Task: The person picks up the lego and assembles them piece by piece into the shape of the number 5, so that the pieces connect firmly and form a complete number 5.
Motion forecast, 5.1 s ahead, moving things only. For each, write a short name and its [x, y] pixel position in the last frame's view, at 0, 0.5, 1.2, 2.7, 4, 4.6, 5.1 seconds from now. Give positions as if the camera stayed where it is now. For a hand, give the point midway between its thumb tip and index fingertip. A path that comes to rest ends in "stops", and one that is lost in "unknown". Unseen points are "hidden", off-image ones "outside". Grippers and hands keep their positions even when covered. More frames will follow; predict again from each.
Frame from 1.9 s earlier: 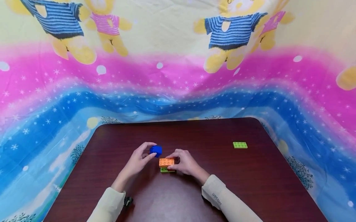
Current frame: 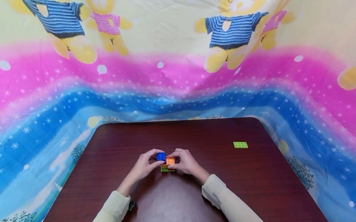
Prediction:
right hand: [168, 163] [169, 163] [169, 163] [169, 164] [168, 164] [189, 155] [237, 143]

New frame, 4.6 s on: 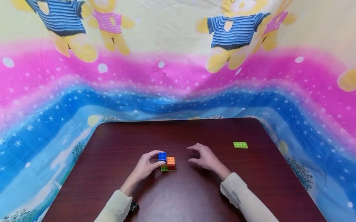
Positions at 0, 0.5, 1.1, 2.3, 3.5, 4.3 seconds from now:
lime green flat lego plate: [240, 145] [240, 145] [238, 144] [202, 144] [169, 154] [166, 155]
right hand: [190, 155] [237, 143] [244, 147] [207, 147] [174, 157] [170, 157]

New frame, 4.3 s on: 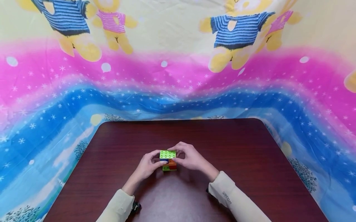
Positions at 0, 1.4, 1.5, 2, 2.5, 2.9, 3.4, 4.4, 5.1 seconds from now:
right hand: [172, 156] [169, 156] [169, 156] [169, 156] [169, 156] [169, 156] [169, 157] [175, 163] [175, 163]

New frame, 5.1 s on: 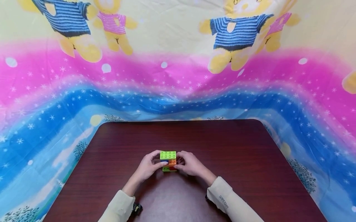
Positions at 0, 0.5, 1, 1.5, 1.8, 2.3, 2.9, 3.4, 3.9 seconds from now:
blue lego brick: [164, 160] [166, 159] [167, 157] [167, 155] [167, 154] [167, 152] stops
lime green flat lego plate: [168, 155] [170, 154] [170, 150] [170, 149] [171, 148] stops
left hand: [169, 159] [170, 157] [169, 153] stops

